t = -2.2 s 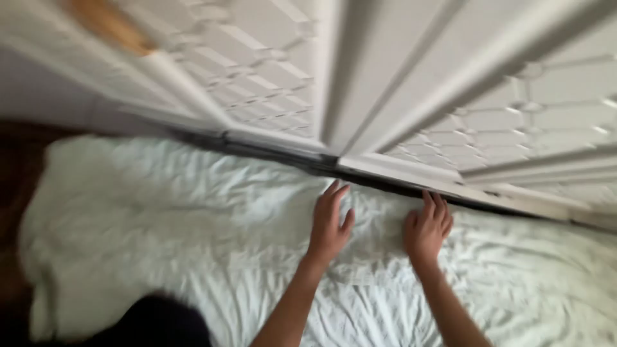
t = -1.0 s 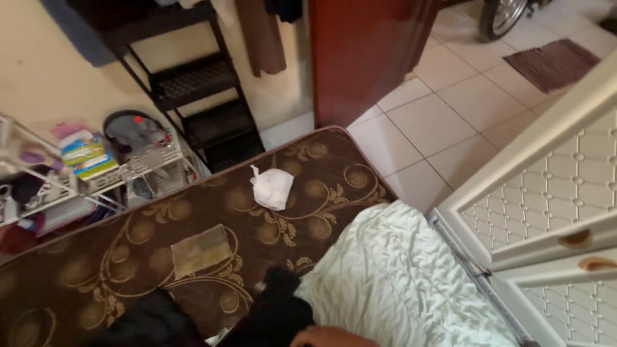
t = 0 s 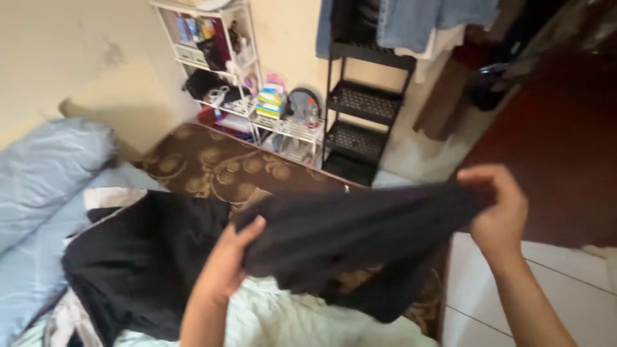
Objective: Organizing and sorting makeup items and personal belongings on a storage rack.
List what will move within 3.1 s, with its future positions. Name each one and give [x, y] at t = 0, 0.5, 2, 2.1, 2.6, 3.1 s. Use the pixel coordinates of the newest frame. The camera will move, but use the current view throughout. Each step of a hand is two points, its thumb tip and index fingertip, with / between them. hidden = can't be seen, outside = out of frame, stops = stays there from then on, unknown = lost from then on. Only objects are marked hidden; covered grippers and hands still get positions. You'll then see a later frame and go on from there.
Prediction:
black garment: [362, 241] [387, 163] [452, 35] [468, 27] [541, 38] [547, 45]
red-brown wooden door: [550, 145] [550, 145] [550, 145] [550, 145] outside outside
left hand: [259, 222]/[270, 213] [283, 143]/[290, 136] outside/[501, 11] outside outside outside
right hand: [450, 193]/[456, 183] [567, 102]/[553, 82] [491, 12]/outside outside outside outside

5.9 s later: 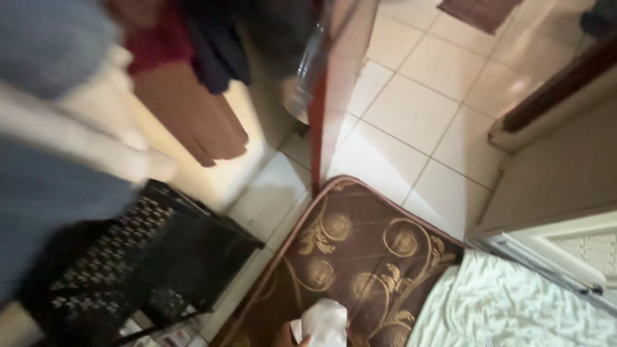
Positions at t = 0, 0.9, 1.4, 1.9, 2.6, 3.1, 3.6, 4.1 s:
white plastic bag: [324, 326] [283, 313] [291, 346] outside outside [313, 340] [323, 322] [323, 322]
pale green quilted blanket: [516, 308] [516, 308] outside outside outside [476, 323] stops
left hand: [303, 339]/[296, 333] [261, 342]/[260, 333] outside outside outside outside [265, 312]/[271, 304] [269, 264]/[259, 257]
right hand: [368, 335]/[380, 309] outside/[419, 346] outside outside outside outside [332, 326]/[331, 317] [266, 224]/[262, 220]

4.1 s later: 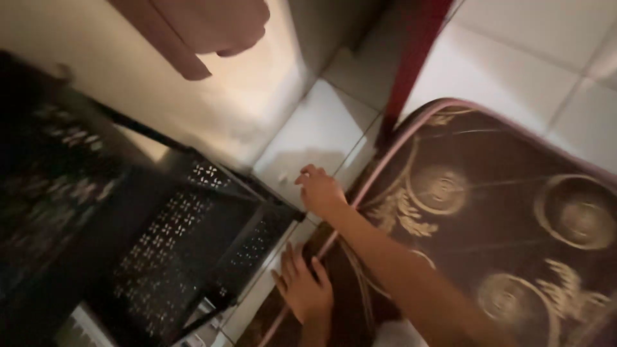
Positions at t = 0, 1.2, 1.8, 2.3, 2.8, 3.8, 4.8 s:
white plastic bag: [397, 336] [397, 336] outside outside outside outside outside
small crumpled white scrap: [286, 179] [430, 307] hidden hidden hidden hidden hidden
left hand: [313, 255]/[296, 242] [301, 290]/[304, 275] outside outside outside outside outside
right hand: [306, 191]/[300, 185] [455, 293]/[436, 291] outside outside outside outside outside

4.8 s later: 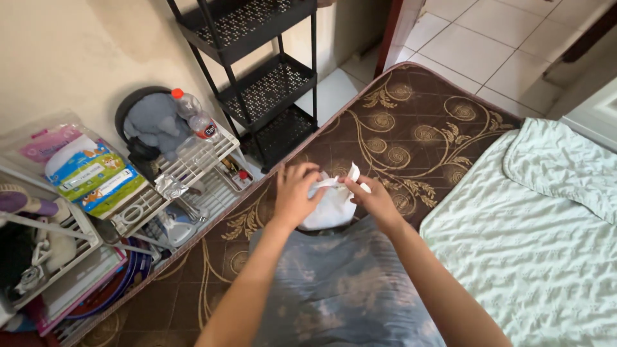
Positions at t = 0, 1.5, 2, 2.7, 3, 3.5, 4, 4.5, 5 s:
white plastic bag: [330, 204] [299, 196] [304, 184] stops
pale green quilted blanket: [535, 236] [535, 236] [535, 236] [535, 236] [535, 236] [601, 309] [582, 281] [584, 286] [584, 288]
white tissue: hidden hidden hidden [214, 139] [426, 194] [409, 263] [402, 235] [416, 240] [420, 236]
left hand: [325, 189]/[318, 183] [186, 189]/[177, 174] [72, 172]/[54, 164] [246, 184]/[243, 163] [396, 247]/[401, 239] [400, 263]/[390, 248] [392, 257]/[386, 254] [396, 264]/[406, 256] [395, 263]/[403, 255]
right hand: [348, 183]/[340, 183] [257, 190]/[257, 179] [207, 220]/[199, 214] [269, 167]/[251, 164] [445, 219]/[450, 212] [413, 281]/[409, 272] [404, 254]/[402, 248] [429, 253]/[426, 250] [425, 245]/[426, 249]

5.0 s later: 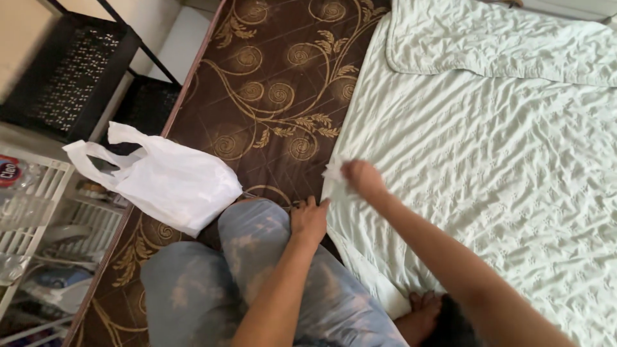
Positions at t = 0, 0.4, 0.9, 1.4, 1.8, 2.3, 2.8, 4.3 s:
pale green quilted blanket: [482, 159] [474, 155] [471, 155] [472, 153] [471, 153] [472, 156] [467, 151] [454, 150]
white tissue: [335, 173] [338, 177] [330, 179] [329, 205] [340, 148] [337, 144] [311, 150] [345, 133]
left hand: [321, 213]/[326, 199] [320, 213]/[325, 201] [320, 215]/[325, 202] [318, 214]/[321, 210] [318, 212]/[322, 211] [320, 213]/[324, 210] [321, 213]/[324, 212] [326, 225]/[326, 193]
right hand: [342, 180]/[344, 183] [347, 163]/[346, 158] [345, 172]/[342, 166] [336, 207]/[335, 203] [354, 150]/[353, 152] [343, 146]/[345, 145] [323, 138]/[323, 135] [362, 129]/[360, 124]

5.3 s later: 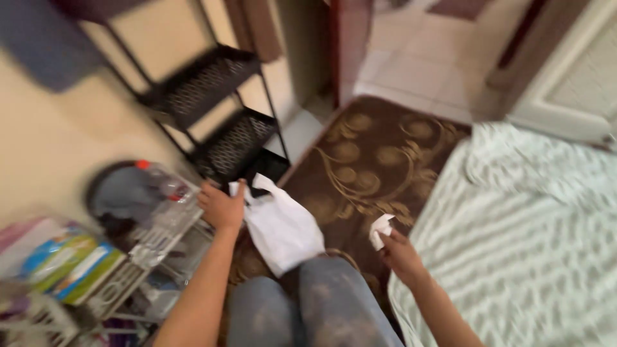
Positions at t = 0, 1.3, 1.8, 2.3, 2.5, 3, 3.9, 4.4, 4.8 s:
white plastic bag: [282, 229] outside outside outside outside outside outside [122, 315] [141, 275]
left hand: [242, 181]/[209, 184] outside outside outside outside outside outside outside outside
right hand: [379, 234]/[372, 233] outside/[117, 341] outside outside/[73, 340] outside/[30, 345] outside outside [2, 317]/outside [35, 214]/[50, 216]

